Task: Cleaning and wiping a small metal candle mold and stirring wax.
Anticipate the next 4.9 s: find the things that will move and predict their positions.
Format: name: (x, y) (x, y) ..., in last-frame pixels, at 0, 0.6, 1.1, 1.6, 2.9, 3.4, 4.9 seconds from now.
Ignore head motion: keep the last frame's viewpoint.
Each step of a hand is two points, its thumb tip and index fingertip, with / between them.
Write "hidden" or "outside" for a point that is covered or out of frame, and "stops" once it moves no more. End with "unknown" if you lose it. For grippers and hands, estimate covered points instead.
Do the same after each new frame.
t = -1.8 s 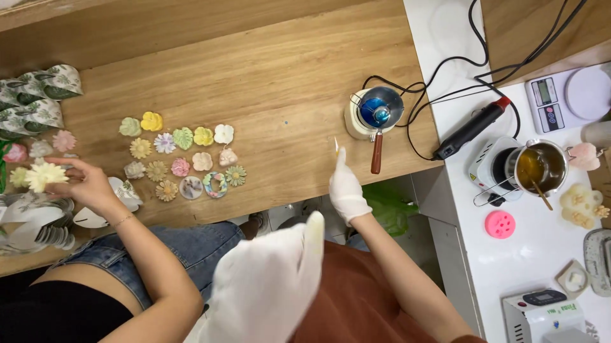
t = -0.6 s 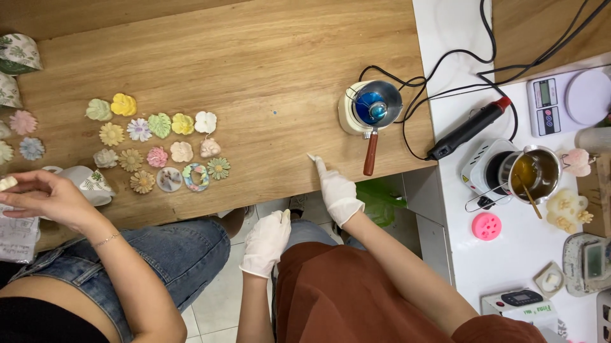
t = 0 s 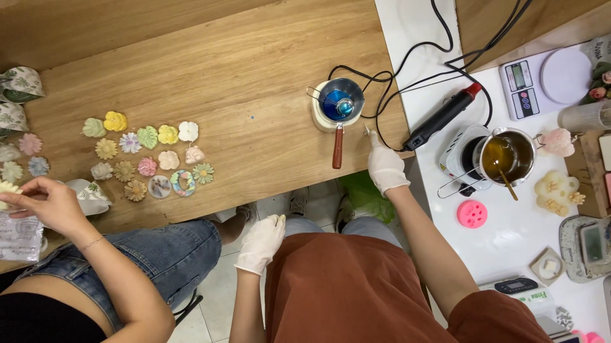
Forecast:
small yellow-handled scraper with white blade: (368, 131) (319, 150) (370, 134) (378, 133) (328, 153) (350, 158) (313, 174)
left hand: (282, 217)/(278, 229) (290, 224)/(286, 235) (291, 226)/(287, 236) (291, 229)/(286, 237) (291, 221)/(288, 229) (285, 213)/(282, 219) (285, 199)/(261, 181)
right hand: (373, 152)/(371, 131) (328, 160)/(327, 152) (376, 153)/(373, 133) (382, 150)/(379, 132) (337, 172)/(330, 150) (359, 178)/(352, 155) (327, 191)/(315, 171)

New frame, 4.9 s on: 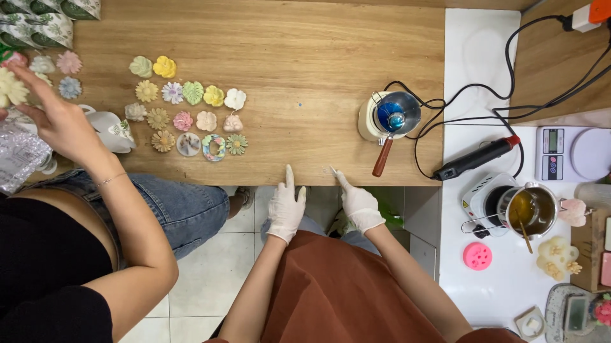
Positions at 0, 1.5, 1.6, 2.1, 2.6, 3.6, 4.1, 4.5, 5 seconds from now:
small yellow-handled scraper with white blade: (334, 172) (329, 154) (351, 146) (414, 110) (407, 117) (404, 122) (394, 123) (394, 124) (403, 141)
left hand: (304, 188)/(285, 166) (328, 170)/(321, 146) (349, 159)/(345, 133) (385, 97)/(381, 95) (372, 91)/(383, 95) (387, 111)/(382, 110) (368, 141)/(378, 158) stops
right hand: (344, 193)/(337, 171) (332, 188)/(331, 159) (353, 181)/(354, 150) (416, 135)/(419, 108) (412, 148)/(413, 113) (404, 149)/(413, 120) (398, 155)/(403, 122) (403, 158)/(406, 125) (406, 169)/(412, 140)

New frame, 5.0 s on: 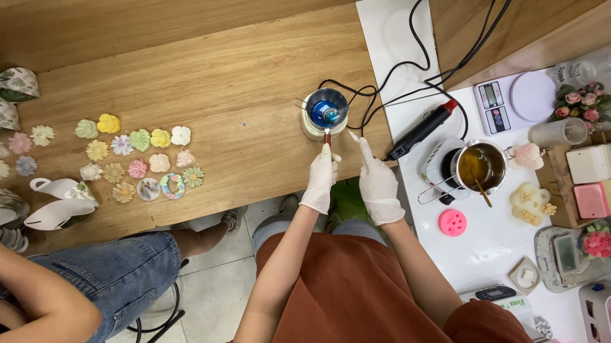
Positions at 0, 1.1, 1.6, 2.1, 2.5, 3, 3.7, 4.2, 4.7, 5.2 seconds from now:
small yellow-handled scraper with white blade: (355, 137) (349, 124) (345, 143) (352, 127) (342, 125) (369, 128) (354, 143) (372, 101) (355, 101) (341, 137)
left hand: (325, 144)/(337, 159) (325, 143)/(337, 158) (324, 143)/(337, 157) (327, 144)/(339, 158) (327, 143)/(337, 158) (323, 143)/(339, 154) (271, 193)/(283, 194) (269, 205)/(282, 207) stops
right hand: (366, 163)/(363, 134) (355, 135)/(349, 122) (354, 160)/(349, 142) (356, 138)/(357, 122) (347, 139)/(346, 123) (377, 137)/(369, 127) (359, 148)/(356, 144) (375, 105)/(372, 99) (367, 109)/(360, 101) (359, 144)/(345, 134)

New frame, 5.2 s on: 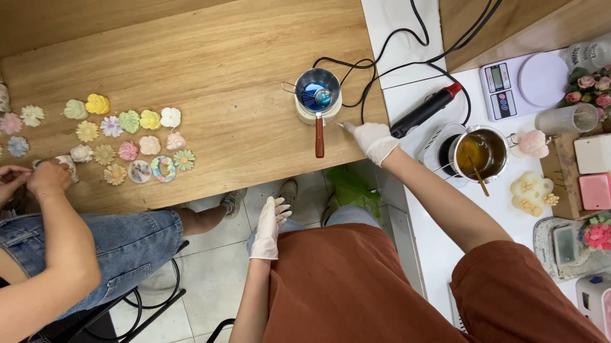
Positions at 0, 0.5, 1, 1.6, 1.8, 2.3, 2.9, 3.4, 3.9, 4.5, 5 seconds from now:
small yellow-handled scraper with white blade: (342, 126) (314, 137) (300, 131) (262, 148) (279, 134) (267, 134) (318, 140) (276, 147) (283, 151) (278, 158) (278, 167)
left hand: (269, 198)/(282, 199) (266, 197)/(279, 199) (239, 196)/(253, 197) (225, 181)/(239, 184) (219, 180)/(234, 182) (216, 182)/(231, 183) (226, 172)/(239, 175) (248, 180)/(238, 166) (263, 177)/(247, 155) (266, 177)/(253, 153) (268, 175)/(260, 151)
right hand: (361, 133)/(347, 122) (320, 149)/(316, 142) (303, 144)/(304, 134) (278, 162)/(271, 143) (284, 154)/(284, 135) (284, 150)/(277, 131) (319, 156)/(322, 141) (291, 164)/(283, 144) (295, 171)/(290, 150) (289, 176)/(285, 157) (287, 186)/(284, 166)

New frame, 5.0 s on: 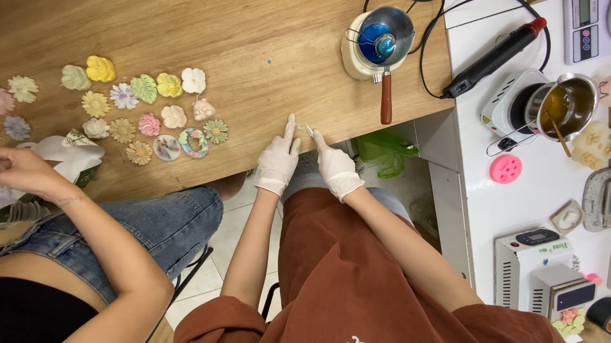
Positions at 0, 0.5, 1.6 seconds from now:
small yellow-handled scraper with white blade: (309, 131) (302, 133) (329, 83)
left hand: (299, 141)/(290, 113) (302, 144)/(293, 118) (333, 120)/(314, 73)
right hand: (320, 153)/(316, 129) (306, 154)/(307, 131) (328, 112)/(336, 85)

